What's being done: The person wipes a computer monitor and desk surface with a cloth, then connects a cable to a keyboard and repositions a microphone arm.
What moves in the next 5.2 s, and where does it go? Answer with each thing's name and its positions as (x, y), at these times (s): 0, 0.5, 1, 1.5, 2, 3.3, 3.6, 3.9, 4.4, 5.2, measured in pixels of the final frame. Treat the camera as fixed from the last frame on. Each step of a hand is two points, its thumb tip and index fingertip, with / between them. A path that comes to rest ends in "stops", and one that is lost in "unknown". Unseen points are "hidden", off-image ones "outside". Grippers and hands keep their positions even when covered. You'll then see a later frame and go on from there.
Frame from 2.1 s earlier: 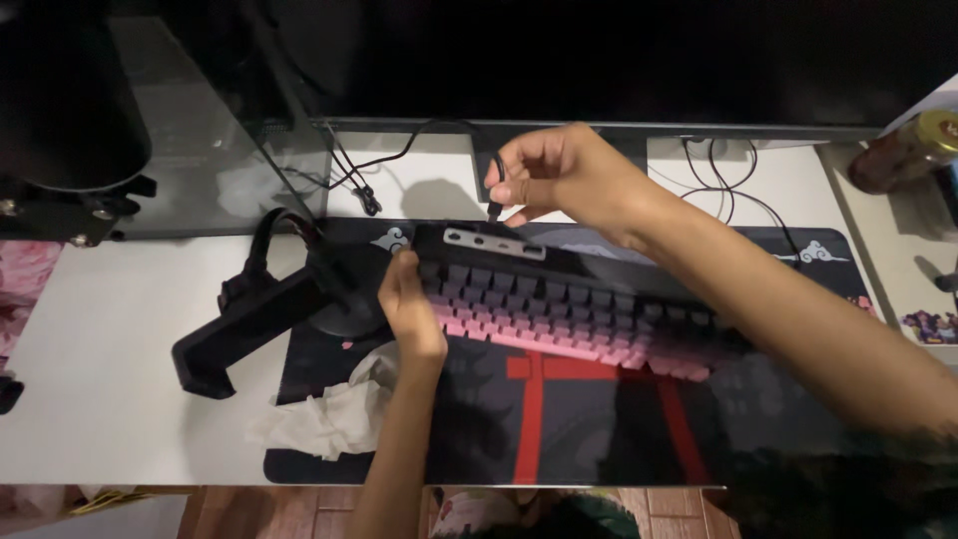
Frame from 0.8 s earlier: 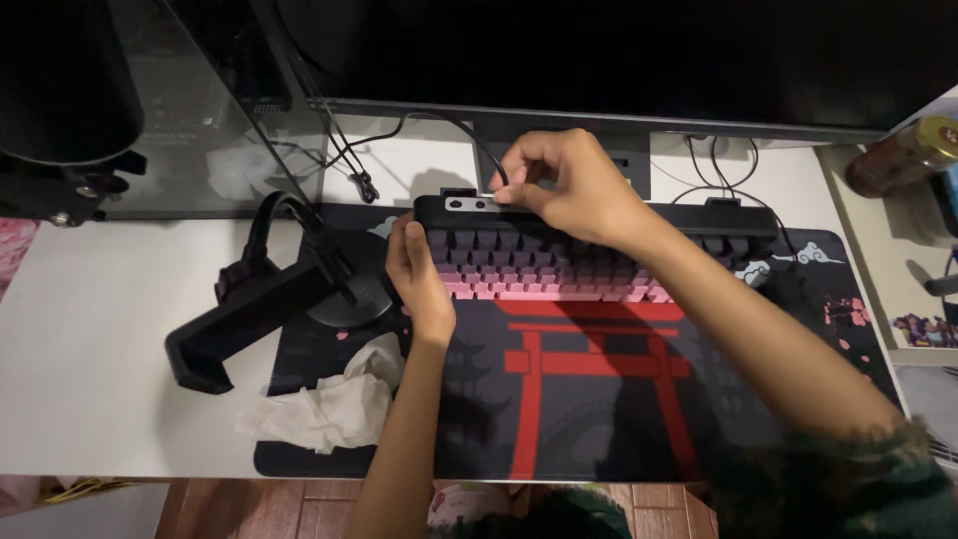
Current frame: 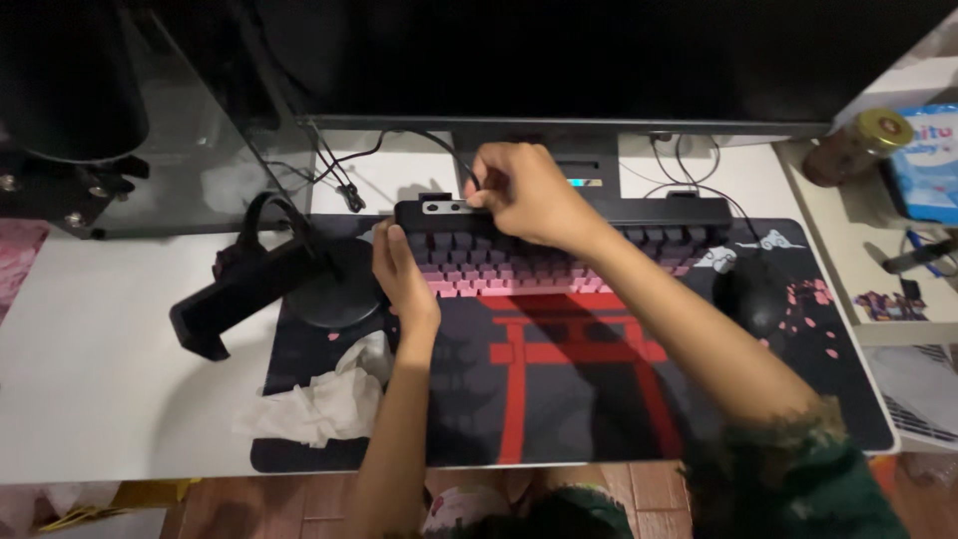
pink and black keyboard: (557, 252) (540, 251) (552, 255) (565, 251) (563, 256) (556, 239) (558, 280) (558, 327) (529, 262) (533, 237)
black keyboard cable: (412, 132) (445, 136) stops
left hand: (394, 229)/(411, 225) (393, 232)/(396, 219) (491, 262)/(420, 217) (444, 251)/(408, 216) (496, 213)/(486, 207) (418, 211)/(419, 204) (422, 236)/(411, 234) (411, 264)/(395, 267) (374, 210)/(399, 215) (385, 185)/(409, 192)
right hand: (485, 196)/(486, 192) (653, 111)/(656, 72) (637, 267)/(715, 163) (697, 259)/(745, 195) (753, 240)/(710, 220) (723, 235)/(682, 216) (736, 233)/(692, 235) (739, 258)/(696, 265) (696, 196)/(647, 215) (701, 165)/(657, 181)

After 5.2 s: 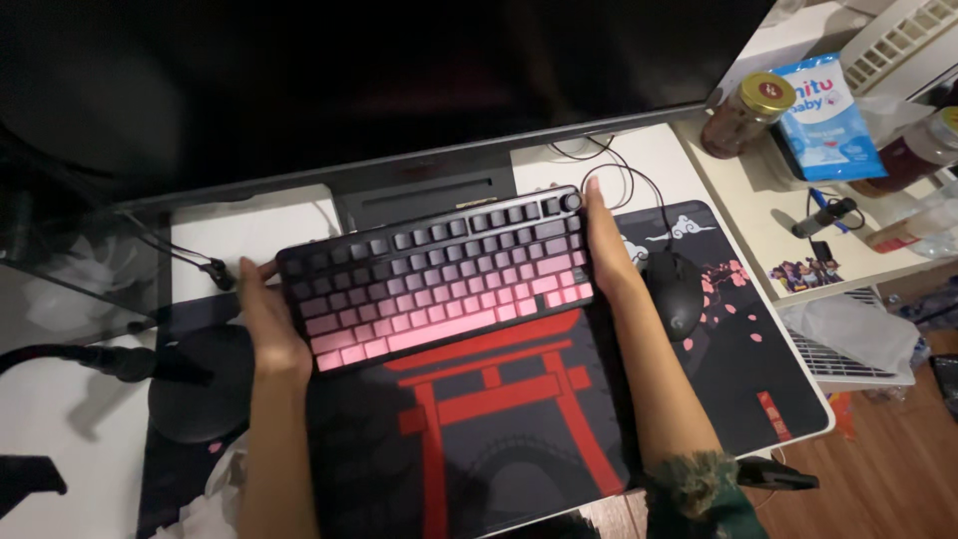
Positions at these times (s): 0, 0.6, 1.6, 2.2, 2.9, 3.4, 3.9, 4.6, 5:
pink and black keyboard: (437, 281) (426, 267) (424, 262) (427, 289) (416, 239) (427, 273) stops
crumpled white wipe: (213, 506) (213, 506) (213, 506) (213, 506) (213, 506) (213, 506) (213, 506) (233, 525) outside
left hand: (243, 266)/(283, 259) (236, 242)/(279, 248) (241, 248)/(235, 242) (244, 263)/(277, 268) (230, 207)/(278, 211) (274, 250)/(257, 243) (327, 503)/(325, 468) outside outside
right hand: (596, 179)/(559, 194) (570, 173)/(540, 195) (566, 184)/(544, 183) (568, 195)/(540, 192) (564, 159)/(552, 163) (567, 209)/(563, 199) outside outside outside

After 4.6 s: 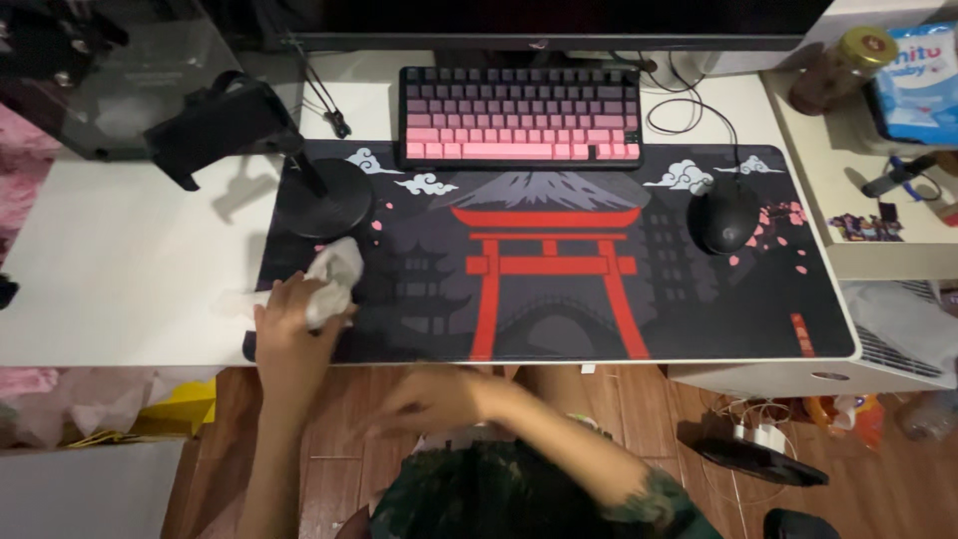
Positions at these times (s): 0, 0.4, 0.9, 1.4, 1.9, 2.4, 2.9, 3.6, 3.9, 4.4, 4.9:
crumpled white wipe: (317, 292) (159, 351) (533, 283) (375, 381) (561, 237) (574, 313) (712, 301) (724, 316) (782, 309) (815, 329) (717, 337)
left hand: (346, 313)/(318, 284) (151, 360)/(121, 343) (491, 402)/(429, 319) (338, 352)/(296, 319) (255, 356)/(237, 333) (286, 364)/(283, 353) (377, 382)/(376, 379) (500, 338)/(514, 333) (567, 345)/(579, 340) (602, 316)/(611, 316) (654, 310)/(665, 296)
right hand: (389, 427)/(380, 424) (363, 384)/(353, 315) (567, 293)/(567, 260) (447, 451)/(422, 433) (523, 282)/(544, 234) (611, 317)/(588, 305) (743, 340)/(727, 309) (749, 360)/(735, 325) (789, 353)/(786, 312) (799, 342)/(803, 332) (722, 334)/(732, 335)

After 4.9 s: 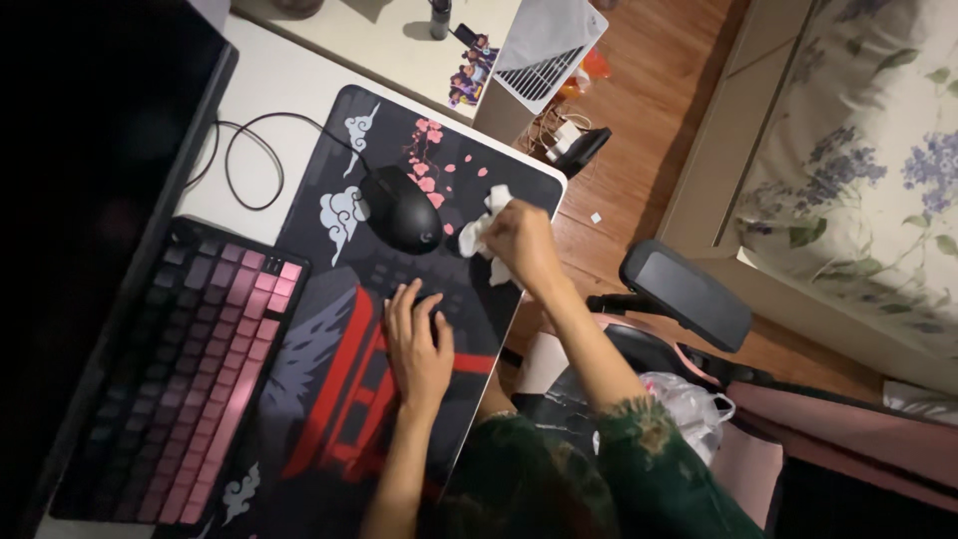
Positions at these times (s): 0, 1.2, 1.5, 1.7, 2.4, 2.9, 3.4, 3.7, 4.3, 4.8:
crumpled white wipe: (486, 232) (503, 227) (503, 232) (509, 226) (510, 220) (488, 211) (492, 199) (398, 97) (388, 83) (352, 63)
left hand: (438, 312)/(432, 292) (429, 314)/(418, 292) (431, 314)/(421, 292) (432, 314)/(421, 293) (430, 315)/(420, 294) (431, 312)/(420, 292) (434, 312)/(421, 289) (429, 305)/(409, 283) (419, 286)/(399, 269) (413, 281)/(393, 264)
right hand: (487, 238)/(493, 231) (491, 226)/(501, 221) (488, 235)/(505, 225) (497, 219)/(506, 212) (514, 199)/(507, 196) (484, 210)/(494, 218) (490, 201)/(499, 197) (410, 113)/(406, 93) (408, 96)/(380, 63) (367, 65)/(358, 26)

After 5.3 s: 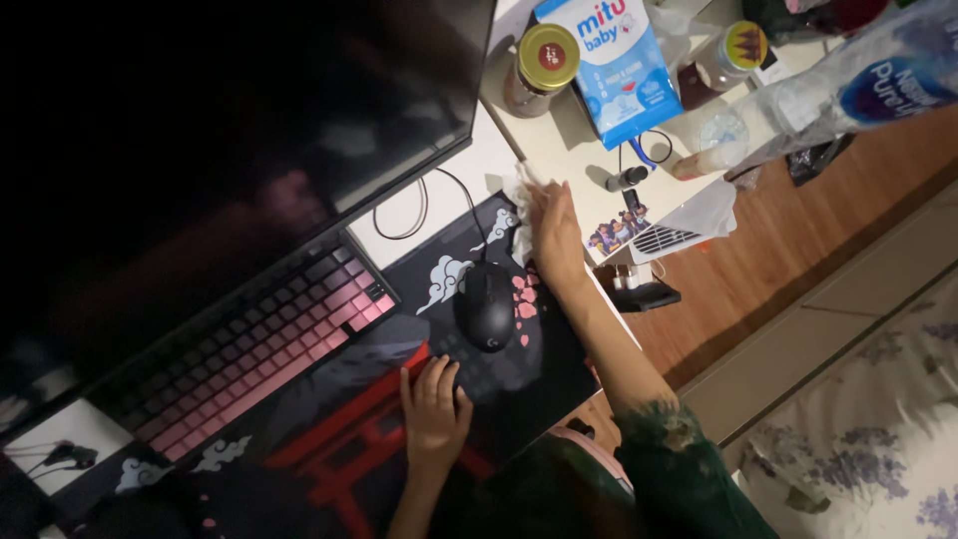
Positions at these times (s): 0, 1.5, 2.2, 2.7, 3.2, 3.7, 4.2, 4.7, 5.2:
crumpled white wipe: (522, 202) (660, 370) (462, 358) (336, 371) outside outside outside outside outside
left hand: (459, 388)/(451, 364) (460, 413)/(454, 386) outside/(332, 506) outside outside outside outside outside outside
right hand: (533, 206)/(546, 187) (675, 378)/(685, 375) (487, 331)/(448, 331) (347, 406)/(332, 366) outside outside outside outside outside

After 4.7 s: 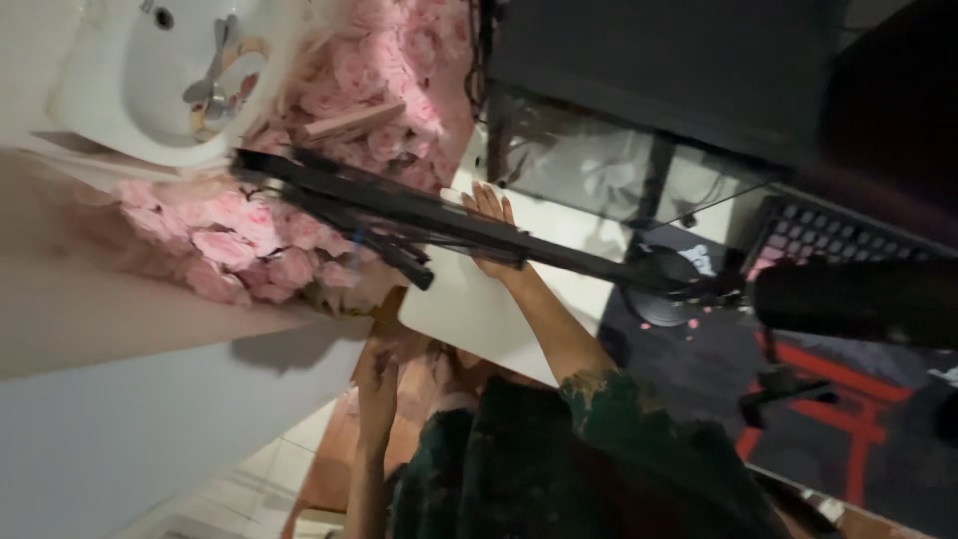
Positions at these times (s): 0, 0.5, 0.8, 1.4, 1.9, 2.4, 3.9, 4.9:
crumpled white wipe: (467, 195) (486, 292) (504, 284) (538, 268) (490, 227) (412, 200) (495, 208) (504, 303)
left hand: (393, 360)/(393, 344) (341, 324)/(348, 314) (344, 320)/(350, 310) (432, 181)/(435, 168) (379, 205)/(377, 192) (358, 218)/(357, 208) (338, 262)/(338, 253) (315, 287)/(312, 274)
right hand: (471, 235)/(466, 195) (478, 314)/(490, 281) (492, 269)/(511, 250) (519, 292)/(540, 267) (477, 236)/(497, 209) (405, 226)/(427, 194) (480, 228)/(499, 197) (526, 326)/(521, 307)

